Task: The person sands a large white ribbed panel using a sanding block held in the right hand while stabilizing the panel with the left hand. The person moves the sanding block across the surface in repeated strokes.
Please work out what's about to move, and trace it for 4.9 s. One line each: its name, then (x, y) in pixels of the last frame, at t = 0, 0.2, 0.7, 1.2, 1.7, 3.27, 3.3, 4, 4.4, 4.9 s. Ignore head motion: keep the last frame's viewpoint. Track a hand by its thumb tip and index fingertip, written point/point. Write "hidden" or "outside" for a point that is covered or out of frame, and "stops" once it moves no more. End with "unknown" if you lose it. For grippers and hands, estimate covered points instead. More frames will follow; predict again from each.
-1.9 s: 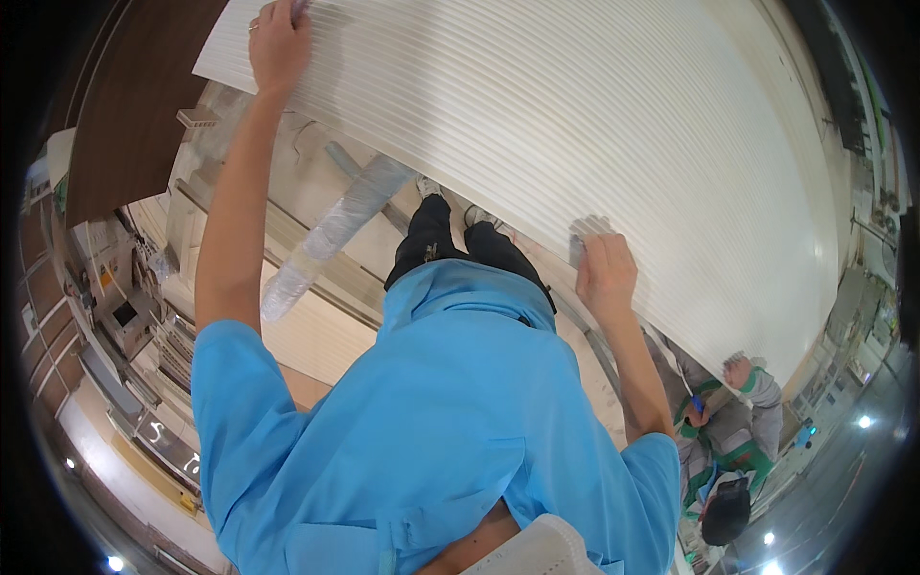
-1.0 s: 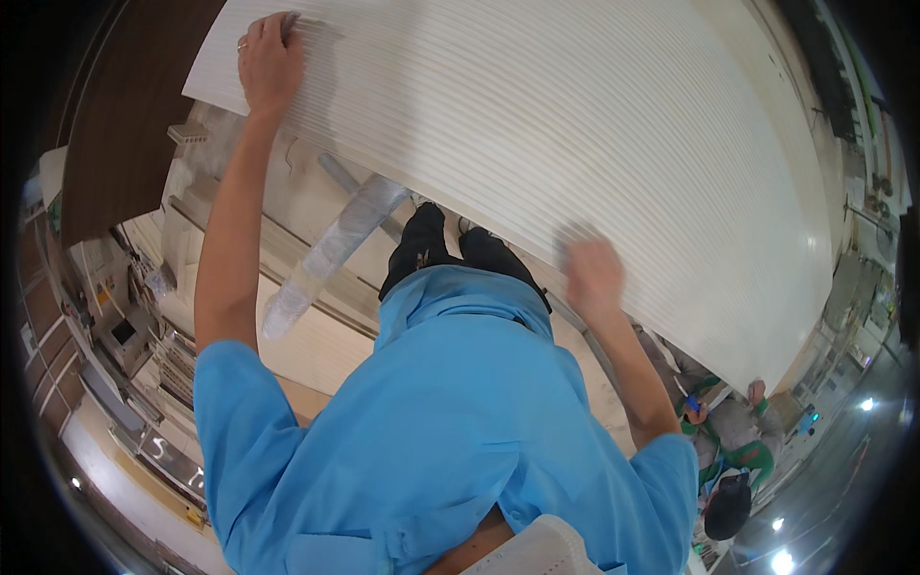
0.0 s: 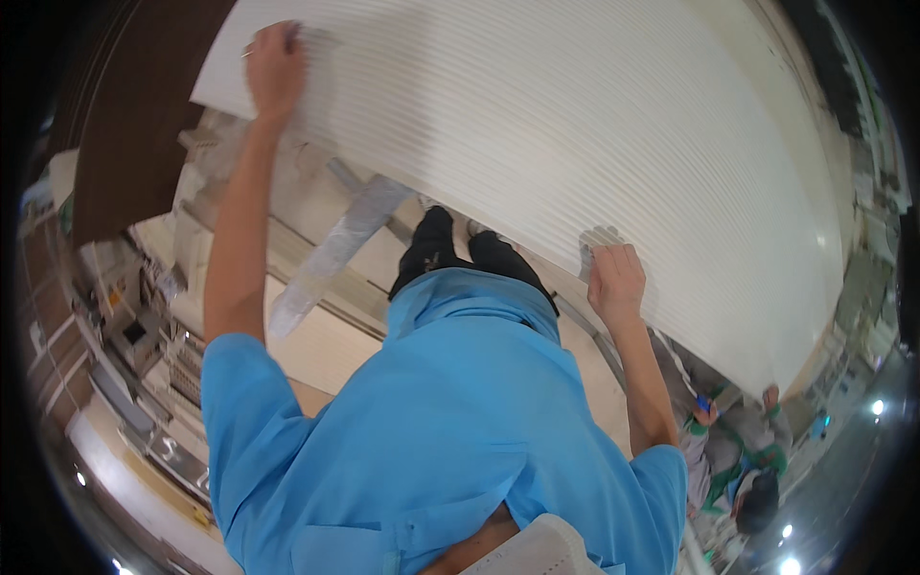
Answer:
small folded purple-gray sandpaper: (293, 33) (300, 27) (300, 29) (288, 35) (524, 138) (424, 155) (433, 157) (618, 255) (509, 181) (660, 275)
folded maroon sandpaper pad: (598, 244) (482, 161) (609, 243) (617, 244) (627, 246) (540, 292) (539, 296) (546, 318) (541, 327) (552, 317)
left hand: (296, 38)/(291, 23) (304, 35)/(296, 20) (302, 33)/(296, 18) (292, 39)/(290, 23) (535, 140)/(525, 113) (416, 154)/(428, 150) (428, 157)/(439, 154) (599, 240)/(606, 242) (505, 179)/(513, 181) (653, 266)/(654, 264)
right hand: (593, 261)/(592, 250) (481, 185)/(474, 174) (601, 257)/(594, 242) (417, 165)/(411, 155) (644, 235)/(637, 222) (553, 280)/(563, 271) (551, 282)/(562, 274) (567, 311)/(572, 305) (561, 323)/(566, 318) (552, 313)/(561, 311)

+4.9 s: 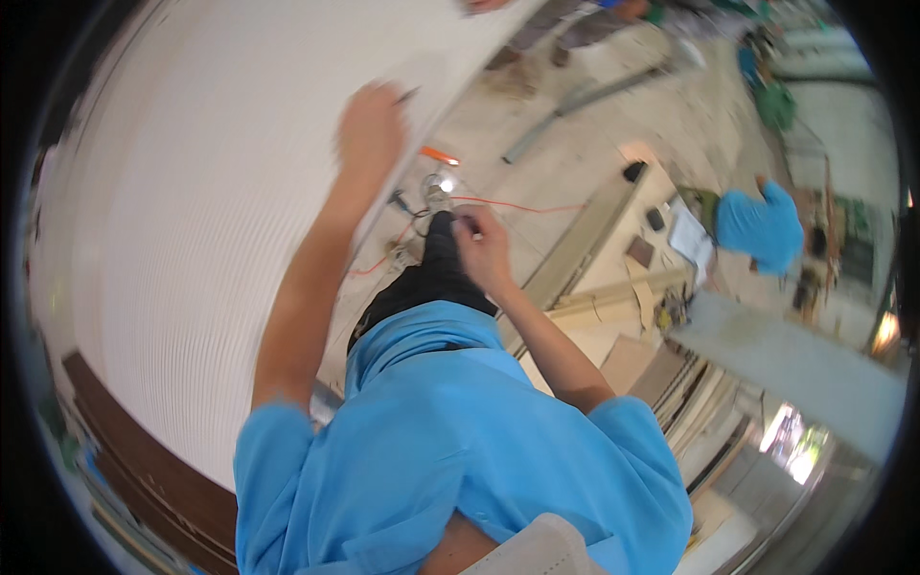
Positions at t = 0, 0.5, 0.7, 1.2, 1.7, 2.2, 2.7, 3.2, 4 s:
small folded purple-gray sandpaper: (405, 98) (342, 173) (415, 67) (272, 373) (328, 242) (275, 352) (416, 92) (282, 324) (406, 114)
folded maroon sandpaper pad: (466, 224) (477, 233) (463, 215) (478, 270) (450, 234) (468, 239) (491, 237) (484, 263) (484, 237)
left hand: (393, 110)/(393, 107) (334, 179)/(335, 177) (406, 77)/(406, 76) (272, 375)/(273, 368) (314, 262)/(321, 251) (274, 356)/(272, 353) (404, 104)/(408, 100) (281, 335)/(282, 322) (387, 143)/(397, 130)
right hand: (460, 224)/(460, 212) (468, 233)/(469, 224) (457, 218)/(457, 208) (472, 244)/(470, 238) (442, 208)/(438, 204) (460, 217)/(458, 212) (488, 208)/(486, 206) (482, 235)/(480, 232) (478, 212)/(476, 210)

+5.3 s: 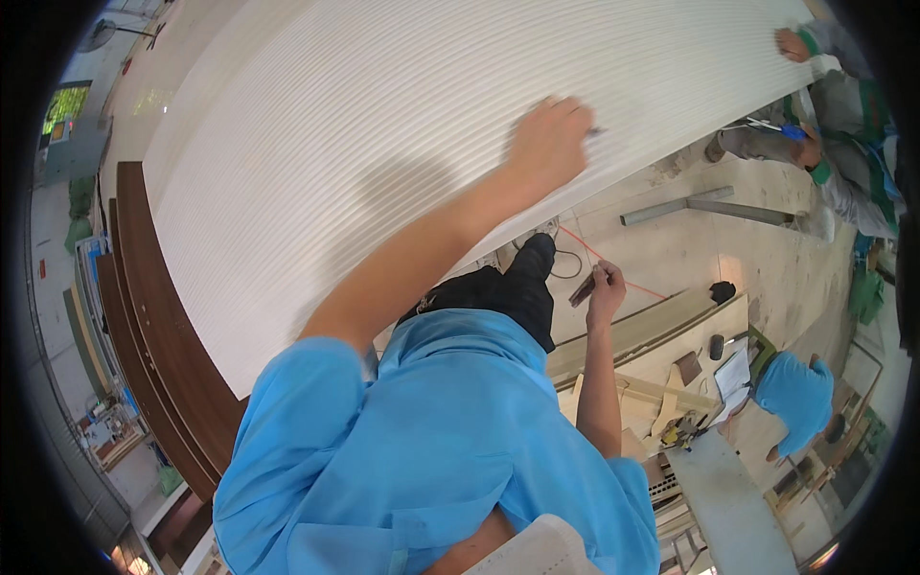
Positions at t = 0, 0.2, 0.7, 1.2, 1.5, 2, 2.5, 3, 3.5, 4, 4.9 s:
small folded purple-gray sandpaper: (594, 132) (644, 107) (334, 283) (651, 112) (431, 221) (337, 273) (603, 117) (431, 187) (426, 192) (447, 198) (407, 224)
folded maroon sandpaper pad: (584, 290) (594, 308) (560, 301) (593, 304) (577, 308) (577, 290) (580, 300) (573, 308) (576, 304) (573, 302) (574, 315)
left hand: (582, 131)/(585, 129) (620, 113)/(625, 110) (334, 284)/(339, 276) (625, 112)/(631, 111) (418, 227)/(429, 218) (331, 279)/(332, 273) (589, 117)/(591, 117) (418, 197)/(424, 191) (424, 202)/(420, 190) (446, 204)/(438, 200) (402, 231)/(407, 221)
right hand: (597, 268)/(595, 264) (606, 287)/(606, 283) (571, 277)/(569, 274) (610, 282)/(609, 279) (589, 286)/(588, 283) (590, 265)/(587, 263) (594, 278)/(593, 274) (586, 287)/(585, 284) (588, 282)/(588, 278) (587, 280)/(585, 276) (590, 294)/(587, 291)

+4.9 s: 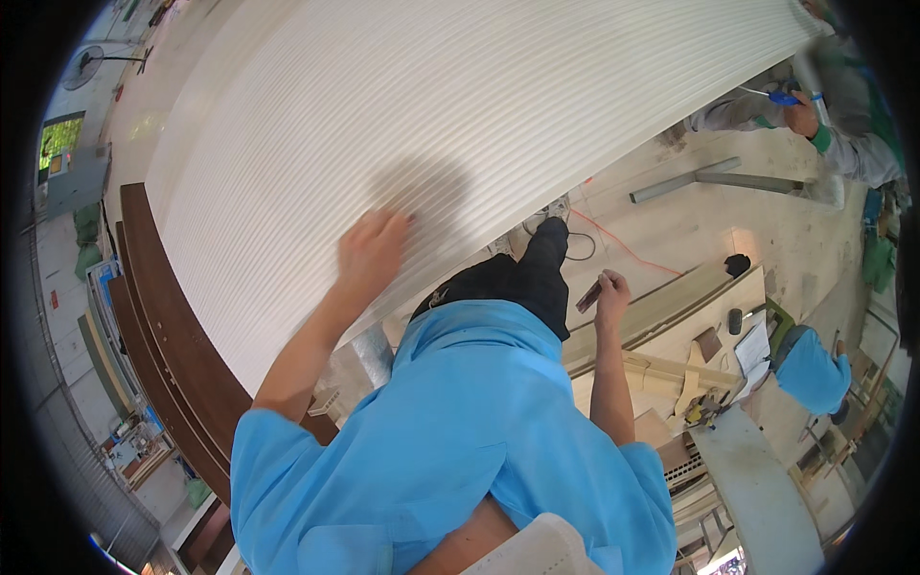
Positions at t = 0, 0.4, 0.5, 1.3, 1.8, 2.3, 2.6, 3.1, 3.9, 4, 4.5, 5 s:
small folded purple-gray sandpaper: (411, 218) hidden hidden hidden (392, 226) (441, 246) (442, 255) (440, 256) (405, 277) (416, 292) (376, 281) (363, 276)
folded maroon sandpaper pad: (589, 298) (592, 292) (604, 295) (600, 274) (589, 271) (487, 258) (489, 303) (480, 286) (451, 279) (450, 302) (460, 311) (497, 291)
left hand: (406, 226)/(411, 216) (551, 122)/(573, 109) (574, 109)/(596, 97) (423, 218)/(437, 208) (394, 227)/(403, 218) (413, 243)/(438, 220) (426, 260)/(450, 233) (433, 263)/(443, 254) (418, 287)/(420, 285) (431, 302)/(431, 302) (383, 288)/(379, 285) (359, 282)/(355, 281)
right hand: (603, 275)/(600, 272) (603, 273)/(603, 269) (615, 276)/(615, 272) (608, 254)/(609, 248) (604, 235)/(594, 221) (452, 253)/(456, 240) (456, 254)/(457, 252) (447, 278)/(454, 270) (424, 278)/(427, 277) (427, 276)/(432, 275) (439, 266)/(440, 276) (482, 264)/(484, 272)

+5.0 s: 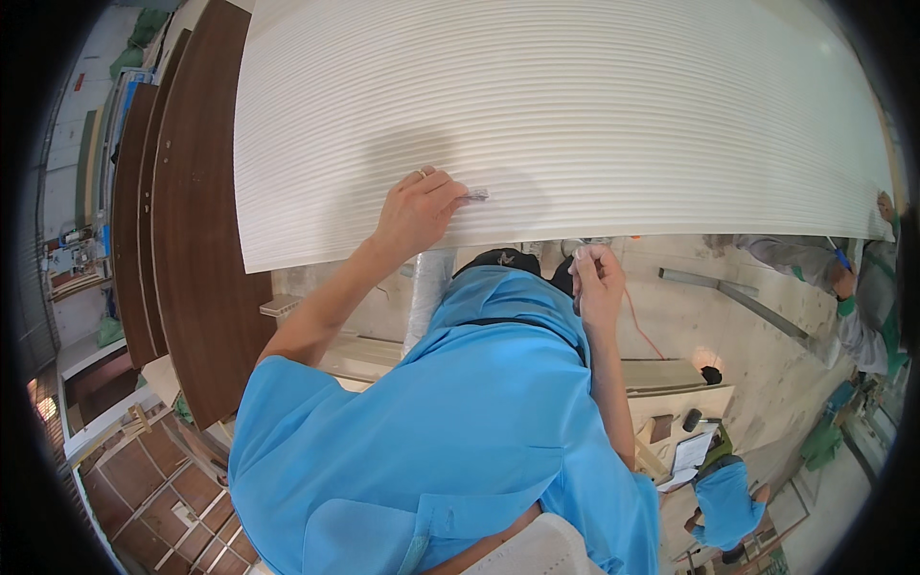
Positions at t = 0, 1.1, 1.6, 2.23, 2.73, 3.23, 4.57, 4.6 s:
small folded purple-gray sandpaper: (471, 196) (593, 174) (588, 176) (601, 176) (691, 188) (699, 179) (483, 200) (520, 189)
folded maroon sandpaper pad: (579, 280) (675, 217) (680, 199) (679, 205) (629, 288) (628, 279) (610, 275) (612, 267)
left hand: (462, 199)/(461, 196) (584, 184)/(588, 168) (572, 184)/(576, 174) (585, 186)/(590, 175) (679, 186)/(680, 182) (692, 179)/(685, 173) (452, 200)/(465, 196) (494, 194)/(508, 191)
right hand: (581, 250)/(576, 258) (609, 188)/(613, 171) (620, 189)/(613, 175) (614, 193)/(616, 178) (622, 279)/(629, 278) (625, 276)/(630, 274) (602, 263)/(605, 263) (603, 261)/(605, 261)

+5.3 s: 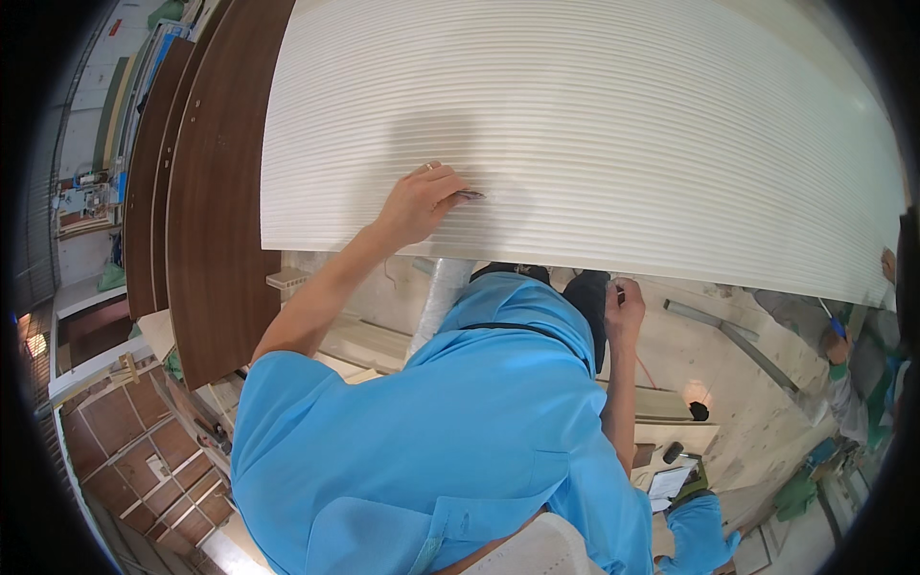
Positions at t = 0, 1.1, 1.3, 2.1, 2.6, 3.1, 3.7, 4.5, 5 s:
small folded purple-gray sandpaper: (469, 194) (618, 204) (546, 196) (558, 205) (483, 184) (698, 213) (525, 198) (679, 216) hidden
folded maroon sandpaper pad: (620, 292) (620, 328) (619, 320) (622, 325) (641, 313) (625, 313) (641, 317) (645, 347) (629, 332)
left hand: (457, 199)/(467, 190) (611, 201)/(616, 199) (545, 194)/(549, 195) (538, 204)/(552, 205) (473, 189)/(479, 181) (681, 209)/(691, 208) (515, 197)/(523, 193) (662, 212)/(673, 215) (719, 237)/(734, 237)
right hand: (612, 285)/(614, 284) (619, 316)/(617, 320) (617, 310)/(616, 313) (620, 316)/(618, 319) (634, 301)/(634, 305) (620, 303)/(620, 306) (637, 307)/(635, 312) (656, 323)/(650, 328) (639, 307)/(634, 313)

